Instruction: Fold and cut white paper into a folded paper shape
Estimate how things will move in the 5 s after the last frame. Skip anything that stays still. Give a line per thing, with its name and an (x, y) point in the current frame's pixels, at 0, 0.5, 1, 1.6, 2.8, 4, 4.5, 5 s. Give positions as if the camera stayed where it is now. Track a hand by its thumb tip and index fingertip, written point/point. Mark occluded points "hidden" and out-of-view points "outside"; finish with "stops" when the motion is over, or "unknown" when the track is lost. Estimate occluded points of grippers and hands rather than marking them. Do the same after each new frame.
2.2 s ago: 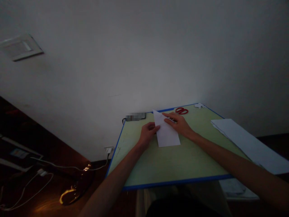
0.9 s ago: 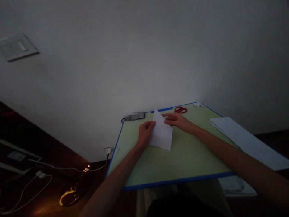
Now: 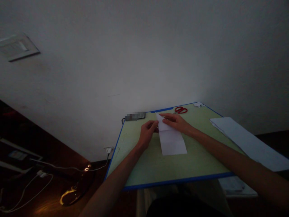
left hand: (159, 121)/(159, 123) (157, 121)/(156, 121) (156, 120)/(155, 120) (155, 120)/(154, 120) (154, 120)/(154, 119) (158, 122)/(155, 118) (160, 124)/(157, 118) (160, 125)/(158, 118)
right hand: (163, 121)/(159, 115) (161, 127)/(155, 120) (161, 126)/(154, 118) (161, 126)/(153, 118) (161, 127)/(154, 119) (161, 126)/(155, 116) (162, 125)/(156, 115) (161, 125)/(157, 115)

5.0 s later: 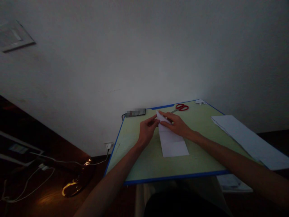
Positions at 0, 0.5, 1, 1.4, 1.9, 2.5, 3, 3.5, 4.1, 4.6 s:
folded white paper: (171, 137) (174, 143) (172, 145) (174, 145) (174, 146) (171, 140) (172, 138) (170, 134) (170, 131) (169, 131)
left hand: (161, 121)/(158, 115) (164, 124)/(162, 118) (165, 125)/(163, 119) (166, 126)/(164, 119) (167, 126)/(165, 120) (162, 122)/(159, 115) (162, 122)/(159, 114) (161, 119)/(159, 117) (164, 122)/(160, 115) (163, 122)/(160, 115)
right hand: (161, 121)/(158, 112) (163, 118)/(163, 118) (165, 117)/(163, 116) (165, 117)/(164, 116) (166, 115)/(166, 118) (164, 116)/(162, 115) (164, 117)/(163, 119) (163, 117)/(167, 122) (164, 114)/(168, 119) (165, 113)/(169, 119)

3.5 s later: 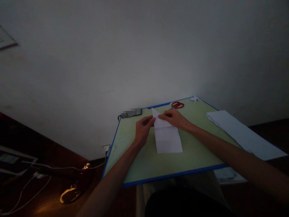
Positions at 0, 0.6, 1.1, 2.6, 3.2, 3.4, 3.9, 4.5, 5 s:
folded white paper: (167, 133) (166, 130) (165, 130) (167, 132) (170, 137) (170, 138) (169, 138) (169, 138) (171, 140)
left hand: (156, 119)/(155, 116) (160, 122)/(156, 115) (159, 121)/(155, 115) (160, 124)/(157, 116) (164, 126)/(161, 119) (165, 127)/(162, 119) (164, 126)/(162, 118) (164, 126)/(163, 119) (161, 121)/(159, 124)
right hand: (158, 116)/(163, 121) (160, 113)/(164, 118) (161, 112)/(165, 118) (161, 114)/(164, 118) (163, 112)/(164, 114) (163, 112)/(163, 112) (164, 108)/(165, 110) (164, 108)/(165, 111) (159, 116)/(159, 117)

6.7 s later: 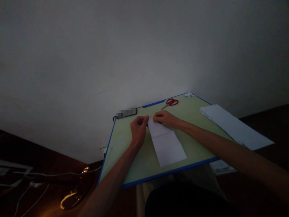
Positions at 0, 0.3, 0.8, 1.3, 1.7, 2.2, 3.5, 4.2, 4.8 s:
folded white paper: (166, 142) (164, 140) (159, 135) (156, 131) (167, 126) (164, 135) (174, 125) (174, 121) (171, 124)
left hand: (149, 116)/(148, 120) (147, 115)/(146, 118) (141, 114)/(141, 116) (139, 114)/(138, 117) (150, 122)/(150, 125) (156, 126)/(155, 127) (153, 130)/(151, 132) (148, 121)/(148, 120) (153, 124)/(152, 123)
right hand: (153, 120)/(155, 123) (154, 120)/(155, 122) (155, 119)/(158, 121) (160, 119)/(160, 120) (162, 115)/(162, 116) (157, 124)/(155, 125) (167, 113)/(169, 115) (169, 108)/(170, 111) (166, 112)/(169, 114)

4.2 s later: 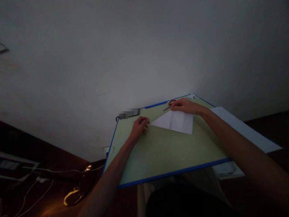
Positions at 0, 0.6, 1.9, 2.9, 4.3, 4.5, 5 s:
folded white paper: (175, 122) (173, 125) (166, 123) (154, 132) (158, 130) (155, 134) (157, 133)
left hand: (150, 121)/(149, 121) (154, 124)/(153, 124) (152, 121)/(151, 117) (157, 125)/(151, 117) (156, 124)/(155, 117) (156, 124)/(156, 120) (155, 123)/(156, 119)
right hand: (170, 109)/(172, 112) (168, 113)/(170, 115) (163, 124)/(157, 112) (159, 121)/(158, 113) (161, 114)/(159, 110) (160, 117)/(160, 114) (162, 114)/(161, 111)

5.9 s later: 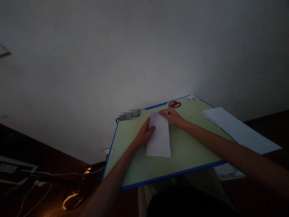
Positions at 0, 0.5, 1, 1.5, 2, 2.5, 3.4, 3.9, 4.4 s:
left hand: (157, 127)/(155, 116) (156, 126)/(155, 114) (157, 123)/(152, 115) (154, 123)/(145, 113) (155, 123)/(144, 111) (148, 118)/(145, 114) stops
right hand: (158, 112)/(160, 117) (157, 111)/(156, 116) (156, 123)/(154, 113) (156, 124)/(153, 118) (155, 122)/(152, 117) (155, 123)/(152, 120) stops

